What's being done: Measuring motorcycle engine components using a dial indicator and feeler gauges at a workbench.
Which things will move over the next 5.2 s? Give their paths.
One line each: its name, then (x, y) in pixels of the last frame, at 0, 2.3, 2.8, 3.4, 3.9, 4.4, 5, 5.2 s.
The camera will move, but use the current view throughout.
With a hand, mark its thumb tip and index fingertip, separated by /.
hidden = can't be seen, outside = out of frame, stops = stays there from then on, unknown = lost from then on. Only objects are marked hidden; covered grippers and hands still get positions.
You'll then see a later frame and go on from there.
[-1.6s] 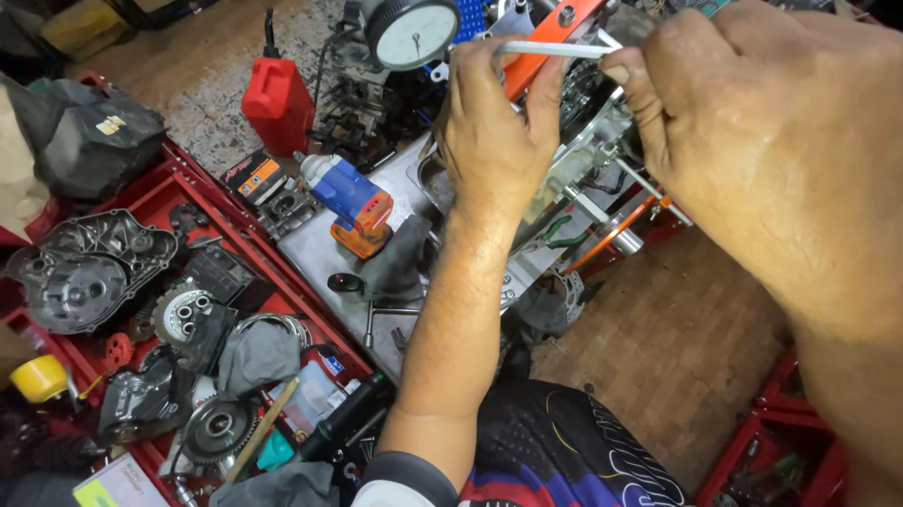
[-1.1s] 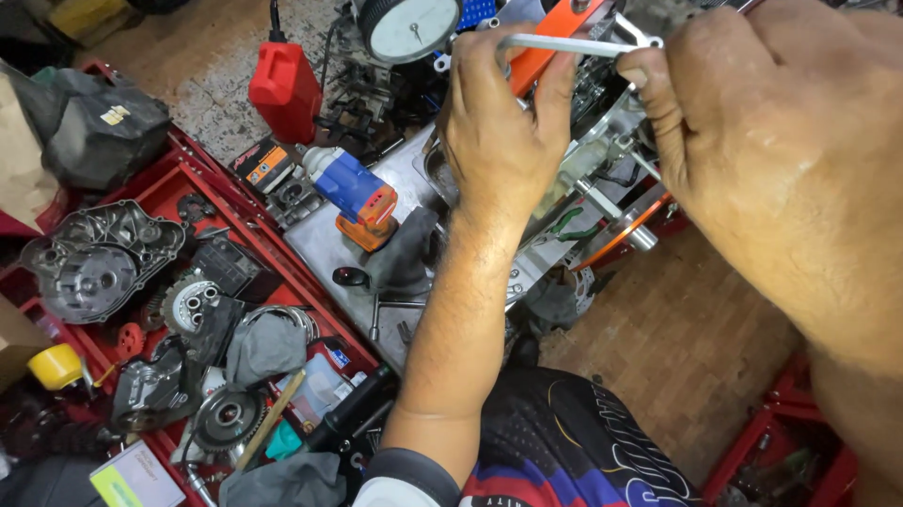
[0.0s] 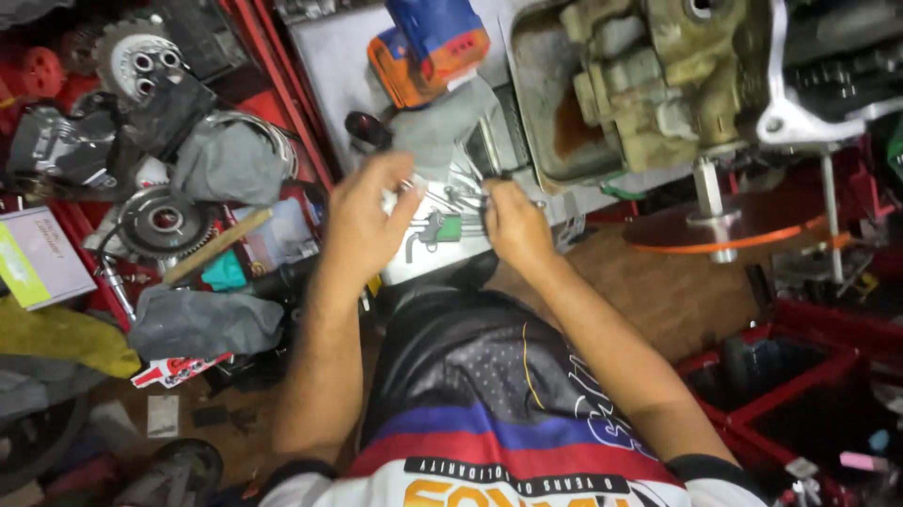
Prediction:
left hand: (416, 181)/(410, 157) outside outside outside outside outside outside outside

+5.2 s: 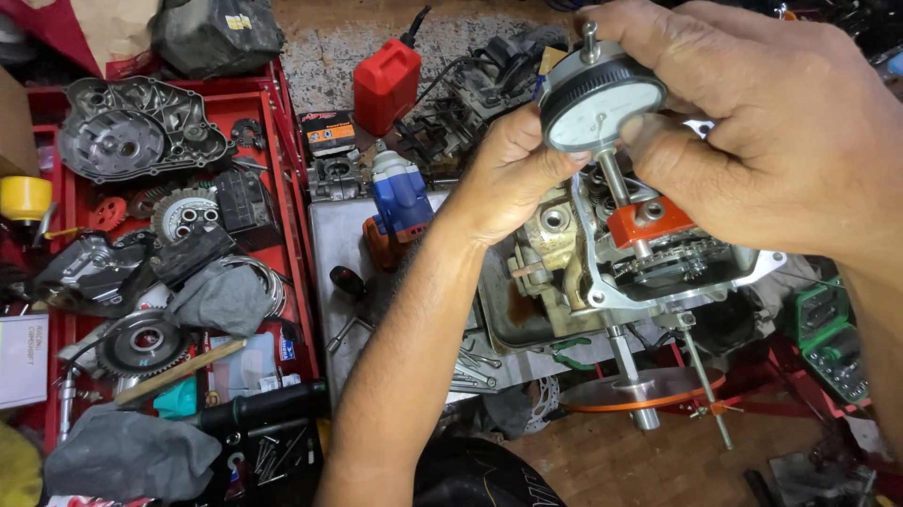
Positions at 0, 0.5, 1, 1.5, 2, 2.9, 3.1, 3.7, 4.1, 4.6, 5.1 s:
dial indicator: (601, 103) (604, 106) (602, 109) (602, 106) (602, 110) (602, 115) (600, 117) (599, 116) (600, 119) stops
right hand: (647, 120)/(604, 11) (650, 122)/(605, 14) (647, 123)/(601, 21) (643, 121)/(605, 12) (650, 121)/(596, 25) (648, 124)/(602, 28) (646, 126)/(605, 27) (649, 125)/(599, 24) (649, 129)/(603, 25) (651, 131)/(602, 29) (648, 133)/(598, 38)

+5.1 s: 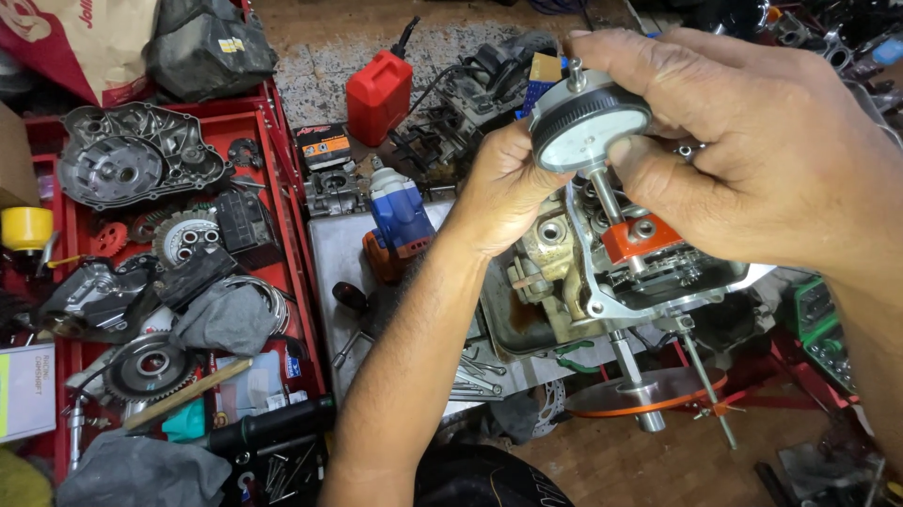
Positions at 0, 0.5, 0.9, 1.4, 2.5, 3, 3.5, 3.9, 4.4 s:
dial indicator: (588, 125) (591, 132) (586, 134) (585, 134) (586, 140) stops
right hand: (635, 132)/(581, 42) (636, 140)/(577, 49) (626, 143)/(576, 54) (627, 140)/(574, 55) (631, 148)/(573, 70) (633, 149)/(575, 68) (632, 150)/(578, 65) (632, 151)/(573, 70) (630, 156)/(581, 74)

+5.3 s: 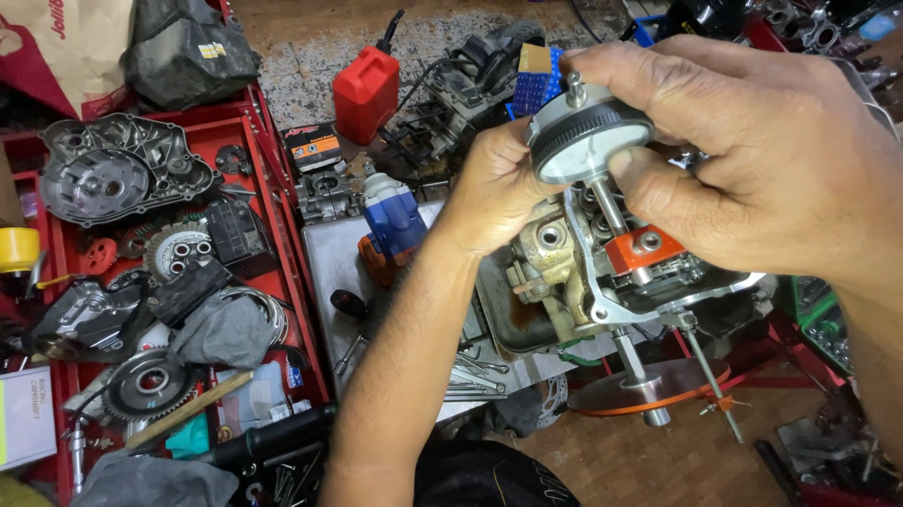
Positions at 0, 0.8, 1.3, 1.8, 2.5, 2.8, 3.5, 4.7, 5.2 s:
dial indicator: (590, 137) (583, 145) (582, 146) (582, 145) (580, 146) (581, 145) (581, 150) (587, 159) hidden
left hand: (578, 165)/(590, 134) (554, 122)/(554, 100) (542, 117)/(556, 105) (570, 142)/(559, 107) (552, 132)/(549, 112) (543, 134)/(554, 113) (551, 134)/(564, 107) (557, 146)/(533, 141) (507, 199)/(498, 186)
right hand: (635, 145)/(579, 60) (629, 152)/(578, 68) (631, 154)/(574, 72) (635, 151)/(574, 69) (630, 151)/(573, 69) (627, 153)/(573, 71) (632, 154)/(578, 71) (623, 160)/(586, 76) unknown

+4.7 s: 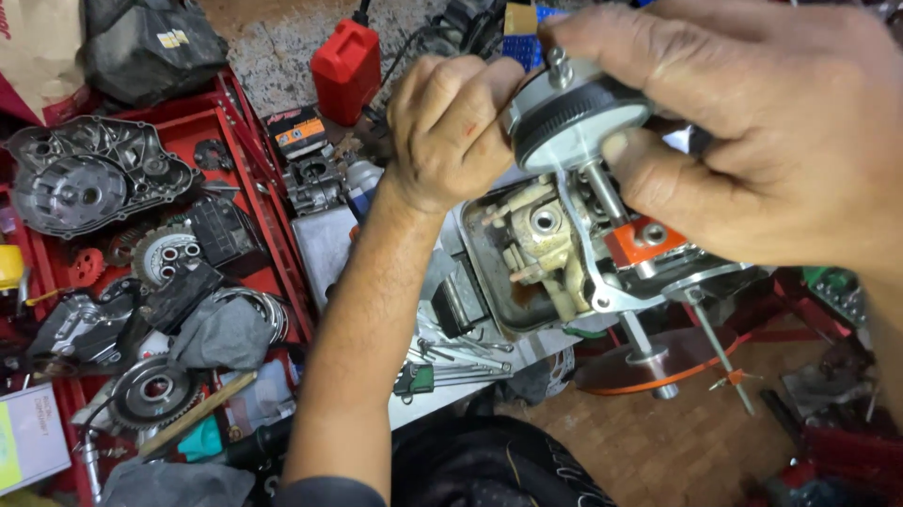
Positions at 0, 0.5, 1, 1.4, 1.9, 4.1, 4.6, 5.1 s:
dial indicator: (576, 121) hidden hidden hidden (607, 153) stops
green-handled pliers: (581, 332) (581, 332) (581, 332) (581, 332) (581, 332) hidden (478, 170) (446, 183)
left hand: (543, 108)/(517, 105) (495, 170)/(485, 157) unknown

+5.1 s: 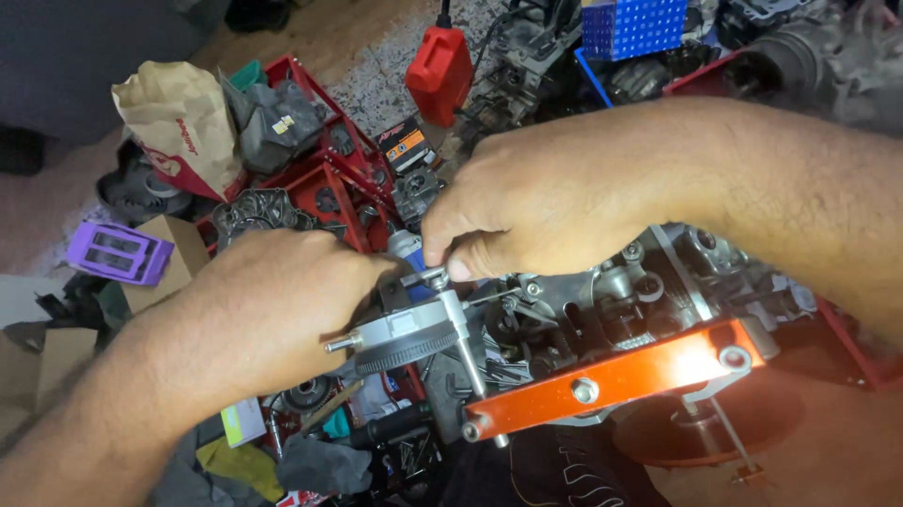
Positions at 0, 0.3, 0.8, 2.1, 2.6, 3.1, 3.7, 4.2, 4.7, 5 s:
dial indicator: (406, 338) (406, 338) (406, 338) (406, 338) (406, 338) (406, 338) (406, 338) (415, 312) (423, 308) (425, 312)
green-handled pliers: (391, 286) (396, 286) (394, 279) (385, 268) (320, 277) (445, 407) (409, 476) stops
small silver wrench: (426, 276) (431, 274) hidden hidden (457, 212) hidden hidden hidden hidden hidden
left hand: (369, 328)/(372, 310) (388, 320)/(382, 303) (395, 317)/(390, 295) (392, 314)/(432, 286) (326, 303)/(362, 258) (454, 395)/(463, 369) (450, 372)/(446, 346) (409, 312)/(410, 324) (436, 330)/(410, 307) (425, 313)/(426, 310)
right hand: (462, 277)/(462, 285) (461, 272)/(466, 281) (431, 275)/(480, 272) (436, 267)/(499, 264) (492, 227)/(508, 206) (539, 357)/(513, 288) (500, 349)/(450, 281) (569, 431)/(548, 363) (569, 453)/(559, 402) (591, 449)/(574, 393)

